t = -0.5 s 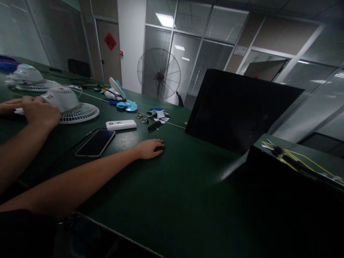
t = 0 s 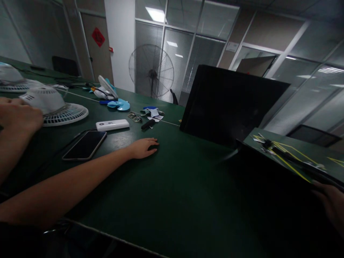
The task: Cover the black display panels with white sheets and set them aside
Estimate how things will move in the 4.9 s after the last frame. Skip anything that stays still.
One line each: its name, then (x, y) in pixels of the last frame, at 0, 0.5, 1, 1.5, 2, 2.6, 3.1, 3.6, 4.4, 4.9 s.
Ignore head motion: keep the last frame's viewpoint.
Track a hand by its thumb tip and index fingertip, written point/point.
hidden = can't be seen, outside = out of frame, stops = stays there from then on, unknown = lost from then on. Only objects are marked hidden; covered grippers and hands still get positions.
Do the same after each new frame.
black display panel: hidden hidden (186, 166) (186, 187) stops
white cover sheet: hidden (311, 203) (311, 203) (311, 203) (321, 210) (325, 201) (212, 175) (194, 165) (196, 162) (189, 166)
thin translucent white sheet: hidden hidden hidden hidden hidden hidden (313, 199) (313, 199) (313, 199) (277, 177)
left hand: (156, 150)/(159, 145) (156, 134)/(158, 139) (158, 151)/(159, 141) (158, 149)/(155, 139) (156, 149)/(155, 139) (156, 149)/(155, 138) (158, 149)/(156, 139) (153, 144)/(156, 140) stops

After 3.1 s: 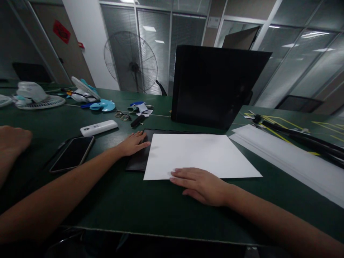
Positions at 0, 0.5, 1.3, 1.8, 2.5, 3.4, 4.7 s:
white cover sheet: (196, 156) (178, 150) (180, 150) (182, 146) stops
thin translucent white sheet: (296, 161) (296, 161) (296, 161) (264, 146) (275, 159) (243, 164) (204, 151)
left hand: (150, 143)/(147, 134) (143, 139)/(147, 134) (146, 139)/(146, 133) (145, 138)/(145, 133) (145, 138)/(145, 134) (148, 142)/(147, 135) (147, 145)/(146, 119)
right hand: (185, 191)/(170, 179) (202, 157)/(199, 152) (222, 145)/(222, 146) (240, 144)/(241, 143) (236, 142)/(239, 135) (207, 157)/(201, 152) (193, 168)/(189, 153)

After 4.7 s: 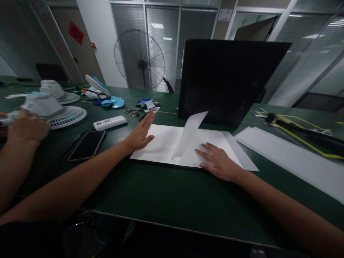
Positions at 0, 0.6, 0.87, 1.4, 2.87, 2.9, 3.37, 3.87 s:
thin translucent white sheet: (212, 147) (185, 144) (185, 143) (186, 138) (194, 152) (193, 150) (192, 155) (191, 153)
left hand: (155, 139)/(155, 114) (159, 152)/(163, 148) (154, 146)/(158, 144) (152, 139)/(155, 133) (154, 138)/(151, 133) (154, 137)/(150, 133) (152, 135)/(153, 129) (150, 136)/(154, 129)
right hand: (200, 164)/(196, 150) (205, 164)/(198, 150) (213, 156)/(209, 145) (219, 150)/(216, 148) (225, 142)/(223, 137) (225, 142)/(224, 137) (226, 144)/(224, 137) (222, 153)/(216, 138)

